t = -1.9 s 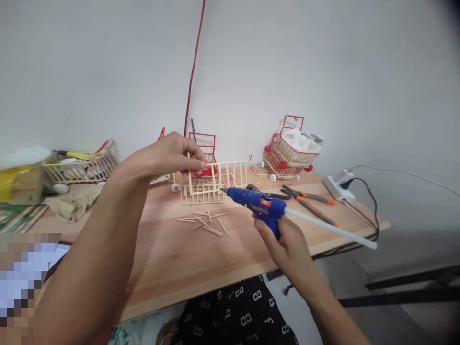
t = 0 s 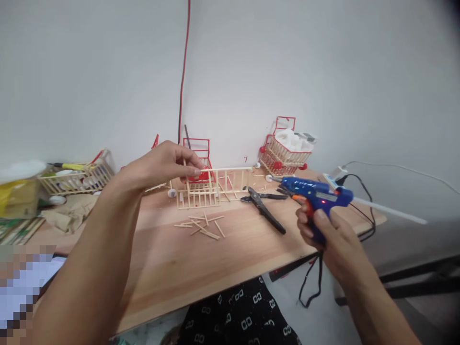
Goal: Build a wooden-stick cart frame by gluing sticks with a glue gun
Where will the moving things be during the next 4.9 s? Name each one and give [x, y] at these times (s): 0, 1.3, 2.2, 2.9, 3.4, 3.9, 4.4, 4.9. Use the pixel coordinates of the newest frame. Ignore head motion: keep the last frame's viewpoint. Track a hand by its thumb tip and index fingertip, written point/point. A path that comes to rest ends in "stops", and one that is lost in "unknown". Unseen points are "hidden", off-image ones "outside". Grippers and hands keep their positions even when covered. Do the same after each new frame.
blue hot glue gun: [318, 195] [316, 218] [319, 222] [314, 214] [321, 219] [326, 228] [335, 208] [292, 208]
ladder-like wooden stick frame: [219, 179] [256, 244] [255, 242] [260, 247] [256, 243] [256, 239] [245, 186] [229, 182]
left hand: [202, 174]/[202, 175] [229, 197]/[242, 206] [230, 194]/[240, 204] [234, 199]/[241, 208] [228, 195]/[240, 204] [229, 193]/[239, 203] [223, 177]/[222, 178] [218, 176]/[213, 177]
right hand: [313, 210]/[302, 212] [312, 235]/[306, 250] [318, 239]/[308, 254] [311, 231]/[296, 240] [318, 236]/[312, 252] [325, 245]/[310, 259] [318, 222]/[304, 230] [285, 223]/[274, 228]

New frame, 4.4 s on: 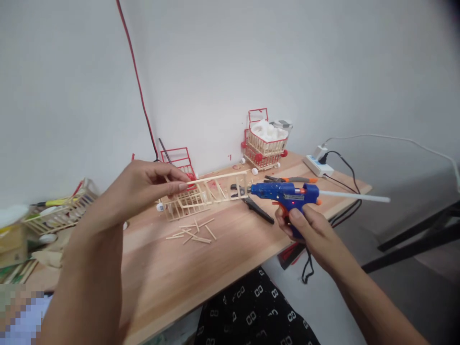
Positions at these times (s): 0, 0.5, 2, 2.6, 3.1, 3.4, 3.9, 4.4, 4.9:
blue hot glue gun: [289, 196] [259, 202] [300, 176] [296, 184] stops
ladder-like wooden stick frame: [212, 191] [201, 188] [192, 181] [187, 193] [177, 210] [177, 213] [185, 203] [190, 201] [165, 189]
left hand: [187, 187]/[189, 188] [188, 185]/[185, 187] [174, 181]/[174, 179] [170, 195]/[171, 195] [159, 211]/[162, 211] [162, 214]/[164, 213] [165, 206]/[166, 197] [173, 201]/[172, 209] [143, 194]/[145, 198]
right hand: [287, 209]/[281, 219] [260, 216]/[254, 222] [305, 185]/[303, 174] [308, 182]/[307, 179] [213, 189]/[211, 191] [197, 203]/[201, 207] [200, 197]/[204, 200] [204, 195]/[208, 197] [207, 197]/[214, 204]

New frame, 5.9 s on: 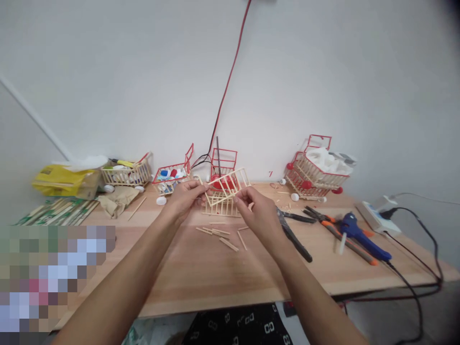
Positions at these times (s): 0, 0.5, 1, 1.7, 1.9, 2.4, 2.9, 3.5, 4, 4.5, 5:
ladder-like wooden stick frame: [226, 187] [236, 186] [235, 186] [249, 188] [249, 188] [249, 188] [249, 189] [249, 188] [248, 188] [242, 181] [225, 168]
short wooden stick: [224, 199] [222, 197] [228, 193] [241, 196] [243, 195] [245, 195] [245, 196] [245, 195] [244, 195] [239, 186] [223, 173]
left hand: [213, 186]/[210, 190] [222, 191]/[218, 196] [222, 190]/[218, 196] [234, 199]/[229, 202] [236, 201]/[233, 203] [238, 203]/[234, 205] [237, 202]/[235, 205] [237, 203]/[235, 205] [236, 201]/[234, 204] [231, 195]/[229, 197] [214, 183]/[214, 183]
right hand: [238, 199]/[238, 202] [224, 196]/[224, 199] [238, 196]/[234, 199] [239, 197]/[237, 200] [242, 196]/[241, 199] [243, 198]/[244, 201] [244, 198]/[243, 200] [244, 198]/[243, 198] [242, 198]/[241, 196] [241, 203]/[234, 204] [221, 226]/[217, 229]

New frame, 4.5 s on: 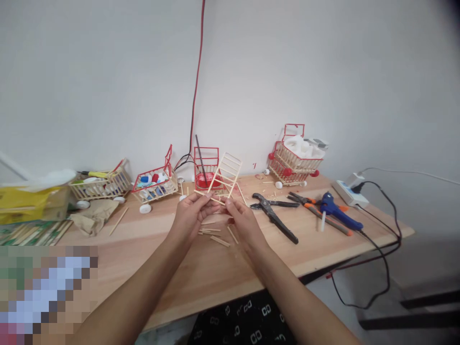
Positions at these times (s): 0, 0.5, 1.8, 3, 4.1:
ladder-like wooden stick frame: [224, 177] [205, 167] [216, 175] [224, 185] [219, 182]
short wooden stick: [221, 183] [204, 173] [214, 180] hidden hidden
short wooden stick: hidden [208, 229] [233, 184] [220, 195] hidden
left hand: [214, 194]/[213, 196] [195, 184]/[196, 184] [208, 189]/[206, 193] [217, 195]/[214, 202] [210, 192]/[208, 196]
right hand: [226, 200]/[220, 201] [210, 226]/[206, 229] [238, 185]/[238, 188] [222, 194]/[225, 196] [225, 223]/[221, 225]

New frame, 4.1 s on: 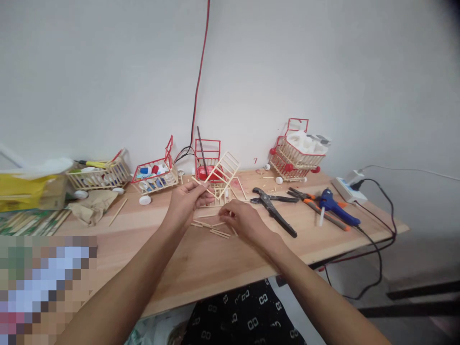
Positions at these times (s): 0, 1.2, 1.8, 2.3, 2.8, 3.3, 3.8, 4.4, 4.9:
short wooden stick: [211, 216] [221, 196] [234, 189] [223, 190] [222, 192] [224, 191] stops
left hand: [212, 184]/[210, 188] [216, 185]/[214, 186] [215, 187]/[212, 189] [219, 191]/[215, 192] [221, 192]/[216, 193] [221, 192]/[217, 192] [221, 192]/[217, 192] [221, 192]/[218, 195] [222, 195]/[219, 197]
right hand: [225, 216]/[222, 217] [229, 191]/[229, 199] [237, 192]/[234, 194] [228, 190]/[225, 192] [230, 192]/[230, 189] [230, 196]/[228, 191] [233, 192]/[234, 200] stops

